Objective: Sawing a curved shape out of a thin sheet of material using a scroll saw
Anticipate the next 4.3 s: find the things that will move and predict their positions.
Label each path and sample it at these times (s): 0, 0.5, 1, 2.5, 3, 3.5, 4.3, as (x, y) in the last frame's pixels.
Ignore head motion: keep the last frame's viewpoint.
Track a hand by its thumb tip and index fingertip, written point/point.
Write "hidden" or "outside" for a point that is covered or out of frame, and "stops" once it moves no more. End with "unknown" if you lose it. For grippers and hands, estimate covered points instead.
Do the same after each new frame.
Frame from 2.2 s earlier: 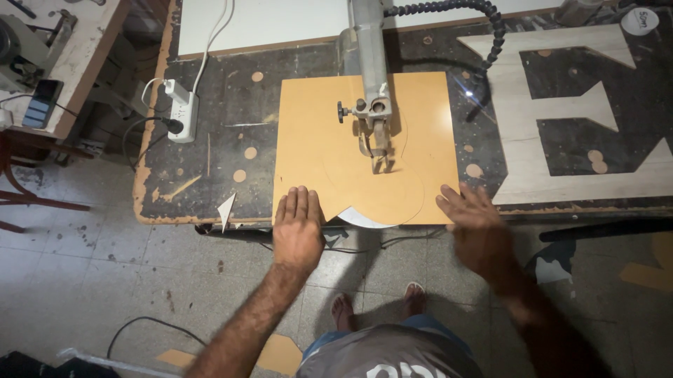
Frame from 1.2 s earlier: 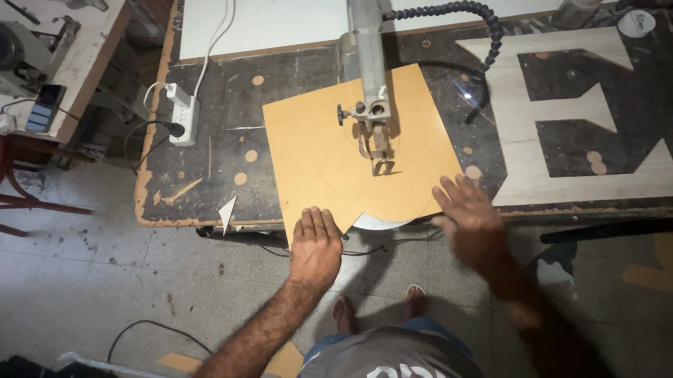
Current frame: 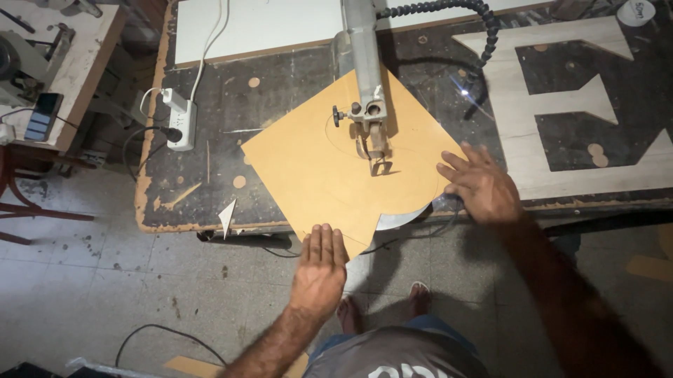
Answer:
left hand: (340, 264)/(338, 232) (365, 269)/(361, 241) (304, 271)/(338, 228) (330, 247)/(335, 229) (327, 247)/(332, 226) (324, 242)/(331, 222) (326, 238)/(331, 218)
right hand: (449, 185)/(437, 171) (452, 168)/(435, 153) (419, 205)/(427, 164) (420, 196)/(425, 156) (419, 196)/(426, 155) (418, 195)/(426, 155) (417, 189)/(424, 150)

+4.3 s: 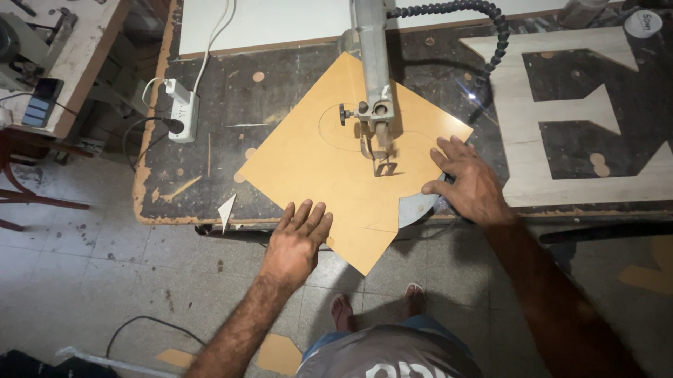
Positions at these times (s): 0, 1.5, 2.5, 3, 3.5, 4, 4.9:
orange sheet with a traced outline: (353, 160) (354, 152) (355, 148) (354, 146) stops
left hand: (327, 237)/(333, 217) (328, 227)/(335, 210) (326, 223)/(333, 205) (326, 220)/(334, 204) (328, 219)/(334, 201) (328, 218)/(335, 200) (336, 234)/(331, 201)
right hand: (421, 191)/(430, 153) (419, 181)/(428, 143) (420, 178)/(428, 139) (420, 175)/(427, 136) (421, 173)/(425, 133) (418, 172)/(425, 132) (353, 262)/(365, 229)

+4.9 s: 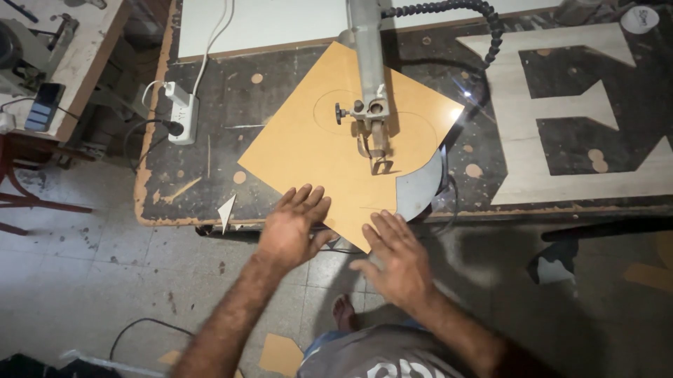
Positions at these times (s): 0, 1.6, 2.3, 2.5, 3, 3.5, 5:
orange sheet with a traced outline: (350, 143) (339, 153) (338, 162) (338, 166) (340, 174) (339, 178) (342, 193)
left hand: (335, 233)/(329, 200) (266, 204)/(248, 198) (275, 245)/(254, 237) (283, 257)/(266, 244) (297, 279)/(284, 261) (264, 277)/(270, 246) (334, 279)/(340, 245)
right hand: (351, 261)/(363, 228) (385, 253)/(384, 229) (428, 233)/(419, 212) (423, 240)/(413, 221) (438, 227)/(426, 213) (447, 222)/(424, 207) (431, 224)/(434, 204)

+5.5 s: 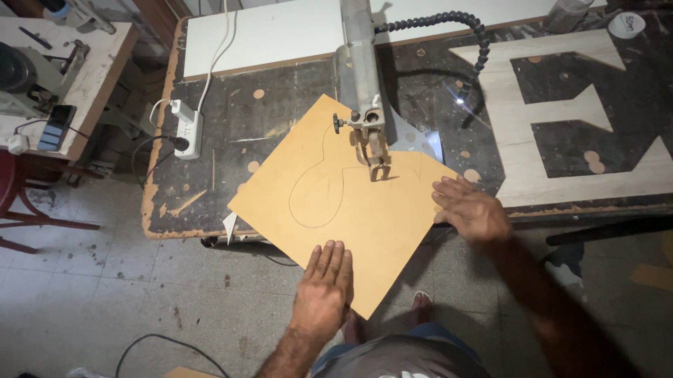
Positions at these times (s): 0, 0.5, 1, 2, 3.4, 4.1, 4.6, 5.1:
left hand: (355, 309)/(349, 251) (336, 292)/(349, 249) (330, 289)/(323, 237) (334, 286)/(328, 236) (342, 283)/(331, 235) (345, 282)/(333, 234) (344, 277)/(333, 232) (347, 276)/(334, 232)
right hand: (438, 216)/(433, 205) (414, 252)/(416, 220) (418, 249)/(417, 218) (417, 251)/(416, 213) (423, 244)/(418, 206) (417, 255)/(414, 213) (418, 244)/(420, 211) (422, 241)/(419, 208)

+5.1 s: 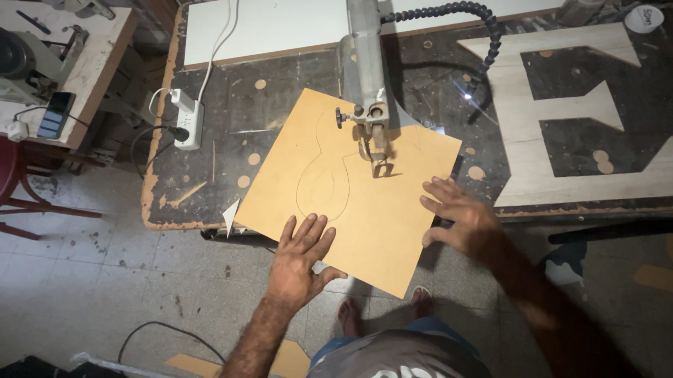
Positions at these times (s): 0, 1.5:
right hand: (423, 240)/(422, 207) (429, 233)/(423, 192)

